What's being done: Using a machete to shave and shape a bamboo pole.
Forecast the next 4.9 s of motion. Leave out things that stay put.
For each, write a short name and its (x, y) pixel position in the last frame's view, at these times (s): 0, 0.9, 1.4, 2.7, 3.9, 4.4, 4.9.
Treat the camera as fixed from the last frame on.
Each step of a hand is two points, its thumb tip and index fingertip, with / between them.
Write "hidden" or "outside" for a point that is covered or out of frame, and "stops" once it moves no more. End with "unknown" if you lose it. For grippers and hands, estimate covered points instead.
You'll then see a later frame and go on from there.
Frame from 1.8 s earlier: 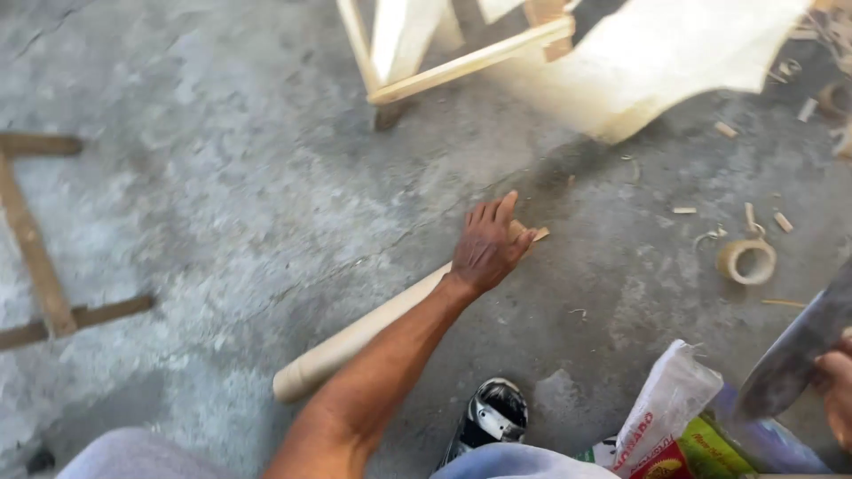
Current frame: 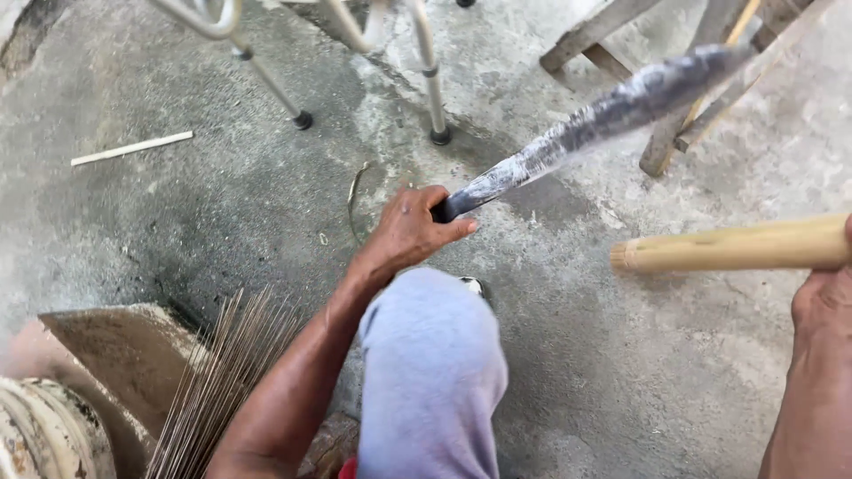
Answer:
machete: (572, 136) (380, 75) (561, 162) (557, 196) (539, 214) (580, 179) (739, 95)
yellow bamboo pole: (745, 247) (689, 131) (726, 113) (691, 115) (753, 97) (745, 92) (699, 122)
left hand: (471, 227)/(445, 226) (357, 229)/(353, 216) (544, 243)/(552, 247) (538, 259)/(544, 256) (544, 267)/(546, 260) (547, 257)/(551, 244) (631, 228)/(630, 243)
right hand: (849, 221)/outside (697, 132)/(767, 45) (726, 132)/(765, 75) (664, 144)/(763, 61) (807, 107)/(845, 42) (809, 94)/outside (712, 140)/(801, 63)

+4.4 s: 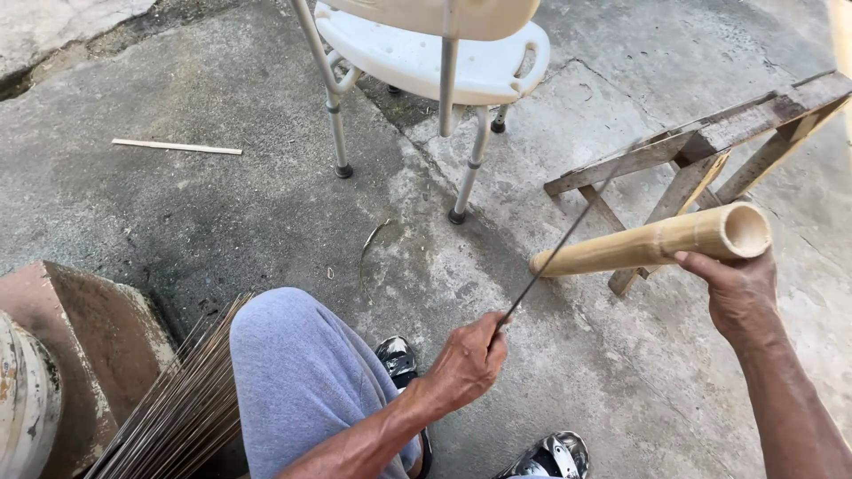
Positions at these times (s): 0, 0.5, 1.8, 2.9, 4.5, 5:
machete: (535, 279) (659, 243) (677, 256) (619, 256) (637, 248) (613, 259)
yellow bamboo pole: (650, 246) (624, 260) (603, 261) stops
left hand: (500, 339)/(503, 328) (587, 318)/(577, 333) (601, 332)/(587, 339) (570, 320)/(558, 345) (585, 318)/(564, 338) (581, 319)/(559, 341)
right hand: (687, 257)/(718, 218) (630, 272)/(683, 237) (600, 280)/(641, 247) (601, 277)/(652, 246) unknown

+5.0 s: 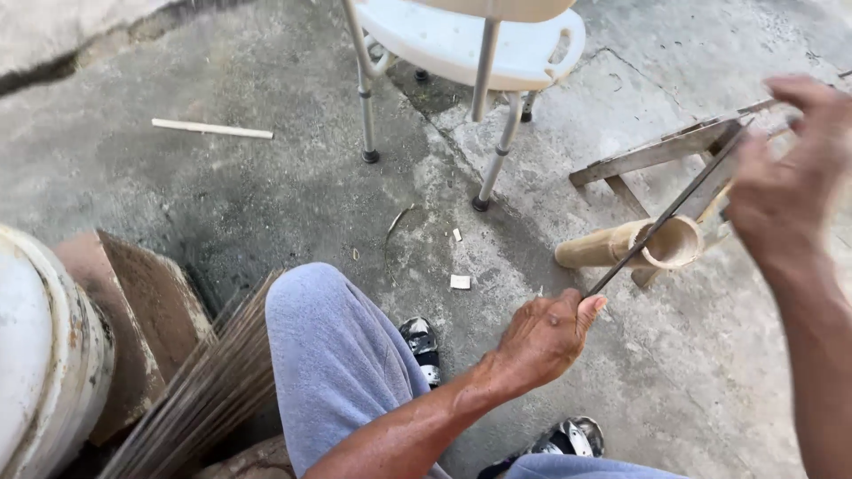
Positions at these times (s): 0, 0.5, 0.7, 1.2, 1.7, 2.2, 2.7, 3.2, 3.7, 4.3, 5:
machete: (636, 247) (628, 264) (626, 249) (651, 261) (655, 277) (735, 252) (715, 248) (658, 273) (678, 268) (705, 246) (670, 252)
yellow bamboo pole: (623, 246) (653, 261) (654, 260) (667, 254) (654, 257) (666, 261) (663, 263) (670, 250) (666, 251) (659, 256) (649, 255)
left hand: (603, 305)/(580, 327) (612, 319)/(610, 346) (606, 314)/(607, 341) (610, 325)/(609, 360) (607, 323)/(607, 362) (657, 319)/(633, 337) (647, 314)/(625, 334) (607, 326)/(586, 353) (614, 332)/(595, 359) (649, 316)/(624, 339) (620, 311)/(597, 340)
right hand: (738, 135)/(749, 93) (654, 291)/(687, 265) (657, 289)/(690, 264) (663, 282)/(695, 264) (665, 280)/(696, 261) (650, 283)/(696, 254) (646, 285)/(689, 255) (672, 268)/(721, 232) (669, 257)/(732, 224) (640, 272)/(701, 233) (632, 272)/(687, 235)

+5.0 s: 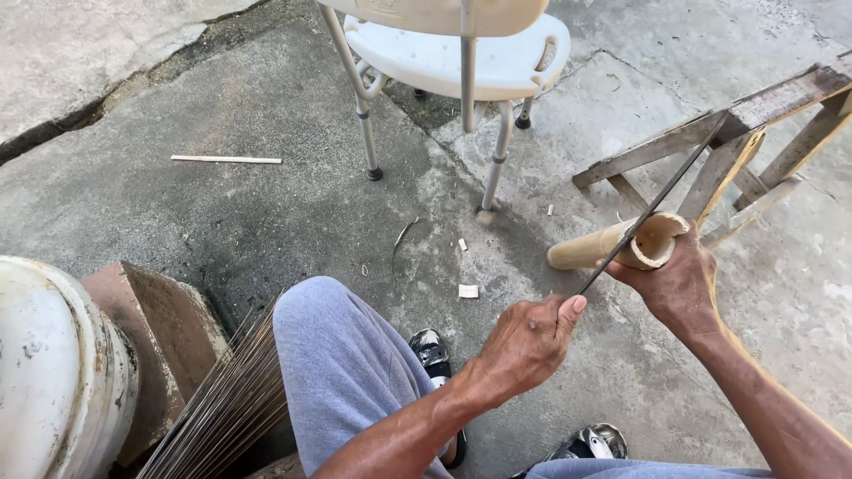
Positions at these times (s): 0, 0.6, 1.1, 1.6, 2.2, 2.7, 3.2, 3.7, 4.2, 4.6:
machete: (626, 241) (642, 228) (637, 226) (642, 224) (630, 223) (621, 248) (623, 278) (663, 261) (657, 253) (693, 247)
yellow bamboo pole: (610, 246) (609, 237) (606, 238) (601, 243) (601, 243) (601, 243) (599, 255) (610, 266) (617, 260) (616, 259)
left hand: (581, 303)/(566, 332) (584, 304)/(578, 322) (587, 298)/(573, 322) (591, 303)/(572, 324) (579, 294)/(561, 317) (596, 317)/(573, 325) (613, 362)/(604, 364) (591, 352)/(569, 362) (594, 322)/(577, 352) (613, 324)/(602, 345)
right hand: (604, 264)/(656, 224) (598, 264)/(648, 226) (595, 263)/(650, 222) (729, 206)/(759, 160) (693, 68)/(722, 17) (637, 265)/(671, 208) (605, 286)/(629, 239) (606, 283)/(639, 245) stops

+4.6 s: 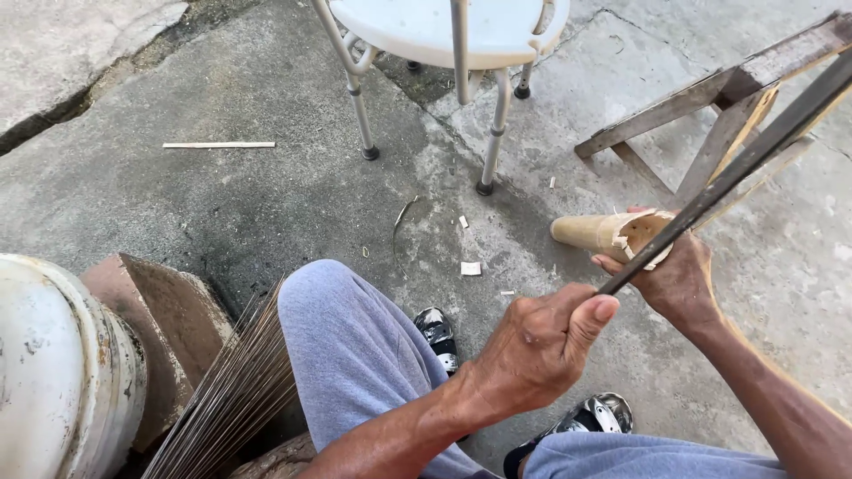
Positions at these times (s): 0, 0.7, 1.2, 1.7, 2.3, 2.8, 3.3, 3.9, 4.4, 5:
machete: (686, 220) (659, 212) (622, 231) (623, 220) (640, 208) (639, 207) (646, 203) (609, 230) (571, 223) (577, 200)
yellow bamboo pole: (607, 234) (612, 234) (596, 241) (590, 233) (598, 223) (599, 218) (604, 220) (608, 225) (627, 219) (626, 217)
left hand: (602, 304)/(592, 324) (605, 268)/(588, 311) (567, 269)/(558, 302) (562, 296)/(562, 312) (581, 278)/(560, 309) (581, 276)/(561, 305) (585, 275)/(563, 308) (580, 259)/(587, 312) (543, 282)/(553, 311) (551, 286)/(563, 320)
right hand: (595, 263)/(633, 214) (610, 254)/(650, 217) (604, 264)/(628, 230) (599, 254)/(635, 215) (598, 244)/(635, 212) (597, 245)/(633, 210) (754, 108)/(785, 67) (636, 261)/(680, 203) (632, 243)/(667, 196) (624, 239)/(660, 198)

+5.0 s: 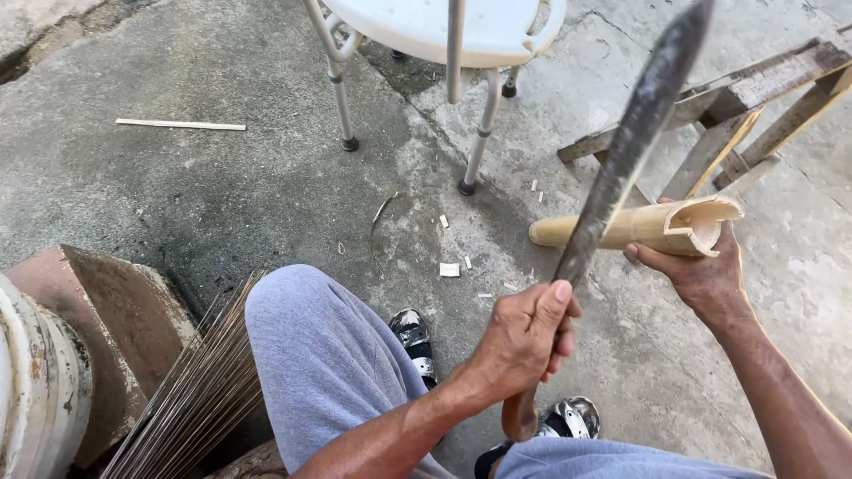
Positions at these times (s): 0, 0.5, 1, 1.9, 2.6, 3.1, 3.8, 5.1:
machete: (599, 213) (603, 209) (612, 252) (611, 274) (604, 271) (615, 245) (623, 184) (687, 220)
yellow bamboo pole: (632, 228) (635, 228) (634, 234) (621, 236) (613, 231) (604, 242) (622, 258) (618, 224)
left hand: (568, 303)/(576, 338) (566, 305)/(572, 337) (571, 311)/(566, 348) (565, 315)/(559, 353) (568, 321)/(562, 361) (586, 312)/(562, 329) (622, 226)/(609, 242) (607, 298)/(581, 321)
right hand: (633, 252)/(670, 211) (635, 252)/(668, 213) (634, 252)/(667, 215) (632, 259)/(658, 221) (627, 261)/(648, 233) (613, 269)/(634, 240) (601, 290)/(617, 238) (613, 247)/(652, 219)

